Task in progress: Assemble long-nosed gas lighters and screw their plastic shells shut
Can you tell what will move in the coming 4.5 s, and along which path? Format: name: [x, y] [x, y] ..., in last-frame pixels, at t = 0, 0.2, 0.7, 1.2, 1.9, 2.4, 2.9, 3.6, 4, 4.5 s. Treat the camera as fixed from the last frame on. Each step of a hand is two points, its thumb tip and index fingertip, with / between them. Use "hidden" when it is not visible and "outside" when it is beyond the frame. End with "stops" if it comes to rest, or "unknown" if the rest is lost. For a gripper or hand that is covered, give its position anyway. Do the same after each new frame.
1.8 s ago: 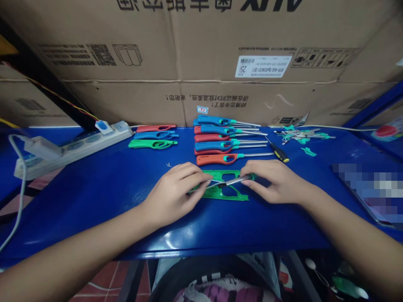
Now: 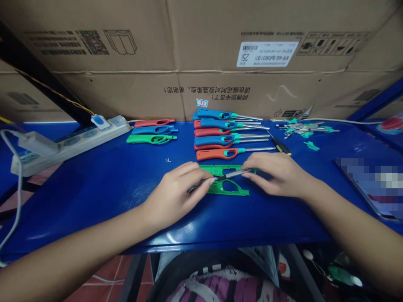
metal nozzle tube with wired igniter: [237, 174] [237, 175] [232, 179] [232, 181] [232, 184] [231, 183] [230, 183] [238, 187] [241, 177] [254, 177]
left hand: [211, 182]/[214, 182] [215, 188]/[218, 185] [215, 187]/[221, 180] [215, 188]/[222, 181] [216, 191]/[222, 184] [216, 190]/[223, 183] [216, 189]/[224, 185] [223, 196]/[230, 192] [227, 199]/[228, 173] [216, 182]/[219, 182]
right hand: [246, 176]/[242, 172] [246, 177]/[241, 173] [241, 181]/[235, 179] [240, 183]/[234, 181] [237, 189]/[233, 187] [237, 187]/[233, 183] [237, 185]/[230, 184] [229, 196]/[245, 199] [239, 178]/[261, 184] [248, 182]/[263, 183]

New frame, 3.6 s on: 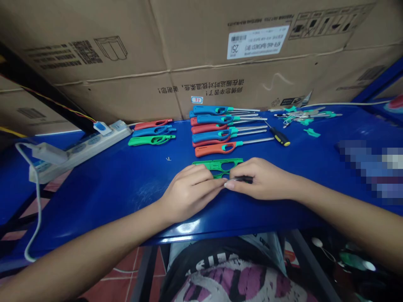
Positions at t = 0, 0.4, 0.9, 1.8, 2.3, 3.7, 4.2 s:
metal nozzle tube with wired igniter: [234, 179] [237, 169] [250, 168] [249, 171] [249, 170] [248, 169] [245, 174]
left hand: [221, 188]/[226, 184] [224, 191]/[224, 166] [213, 176]/[217, 176] [212, 178]/[216, 176] [211, 177]/[214, 177] [213, 189]/[215, 180] [213, 186]/[214, 176]
right hand: [226, 187]/[242, 189] [235, 170]/[258, 174] [244, 173]/[260, 173] [242, 178]/[258, 177] [243, 176]/[259, 175] [244, 177]/[257, 175] [250, 173]/[249, 177]

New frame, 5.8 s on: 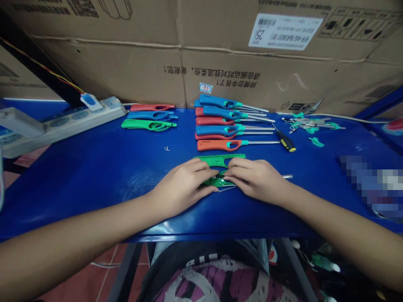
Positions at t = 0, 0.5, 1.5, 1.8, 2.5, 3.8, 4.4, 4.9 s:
green plastic lighter shell half: [217, 182] [219, 182] [224, 179] stops
metal nozzle tube with wired igniter: [253, 179] [253, 178] [244, 179] [245, 178] [245, 178] [247, 180] stops
left hand: [217, 189]/[220, 174] [212, 188]/[215, 178] [212, 188]/[222, 182] [213, 189]/[225, 182] [212, 186]/[224, 182] stops
right hand: [227, 177]/[226, 179] [227, 177]/[224, 177] [241, 186]/[240, 183] [242, 181]/[240, 182] [244, 182]/[240, 181] [240, 182]/[233, 183] [240, 184]/[236, 184] [242, 185]/[235, 183]

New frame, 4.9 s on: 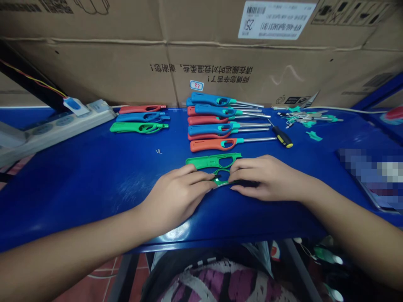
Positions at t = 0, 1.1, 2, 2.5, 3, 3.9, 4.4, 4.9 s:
metal nozzle tube with wired igniter: [244, 182] [251, 179] [250, 179] [262, 177] stops
teal plastic trigger: hidden hidden hidden [312, 123] [315, 123] [238, 170] [225, 177] [222, 178]
left hand: [210, 191]/[218, 187] [207, 187]/[213, 178] [206, 188]/[209, 179] [206, 188]/[211, 182] [210, 188]/[212, 184] [213, 191]/[212, 190] [210, 188]/[213, 188] [211, 190]/[213, 179]
right hand: [237, 187]/[231, 185] [234, 193]/[223, 187] [235, 194]/[219, 186] [305, 127]/[309, 122] [302, 128]/[316, 130] [246, 173]/[247, 174] [237, 178]/[233, 181] [233, 181]/[231, 182]

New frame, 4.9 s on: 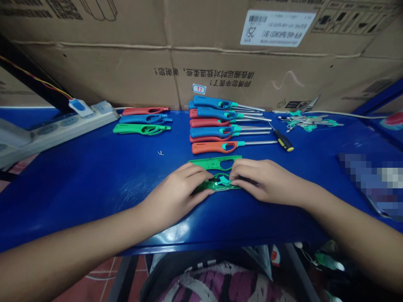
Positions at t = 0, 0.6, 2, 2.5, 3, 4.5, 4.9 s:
green plastic lighter shell half: [215, 185] [212, 187] [218, 185] [217, 184] [218, 186] [216, 189] [202, 189]
small white and metal valve lever: hidden hidden hidden hidden [310, 127] [275, 122] [219, 168]
left hand: [212, 192]/[215, 181] [213, 191]/[216, 182] [212, 192]/[224, 180] [211, 193]/[223, 182] [209, 195]/[227, 182] [214, 189]/[230, 174] [219, 191]/[223, 163]
right hand: [234, 183]/[232, 184] [230, 186]/[231, 186] [269, 140]/[254, 127] [301, 131]/[303, 124] [303, 133]/[301, 127] [275, 130]/[276, 125] [212, 186]/[222, 167]

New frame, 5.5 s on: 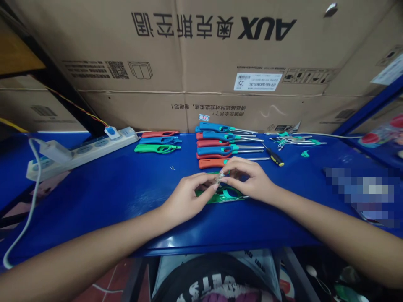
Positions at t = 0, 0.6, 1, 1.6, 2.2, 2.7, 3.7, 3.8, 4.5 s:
teal plastic trigger: [226, 195] [226, 195] [224, 190] [221, 184] stops
small white and metal valve lever: [219, 178] [215, 175] [215, 179] [216, 186] [217, 189] [217, 188] [219, 187] stops
left hand: [219, 186]/[224, 180] [218, 178]/[218, 180] [215, 179]/[210, 191] [215, 184]/[207, 198] [217, 185]/[214, 198] [216, 185]/[214, 197] [217, 187]/[214, 201] stops
right hand: [223, 181]/[222, 177] [229, 194]/[225, 187] [224, 188]/[228, 189] [224, 190]/[225, 193] [224, 190]/[224, 193] [225, 189]/[225, 191] [222, 188]/[225, 191] [222, 188]/[225, 192] [222, 189]/[227, 187]

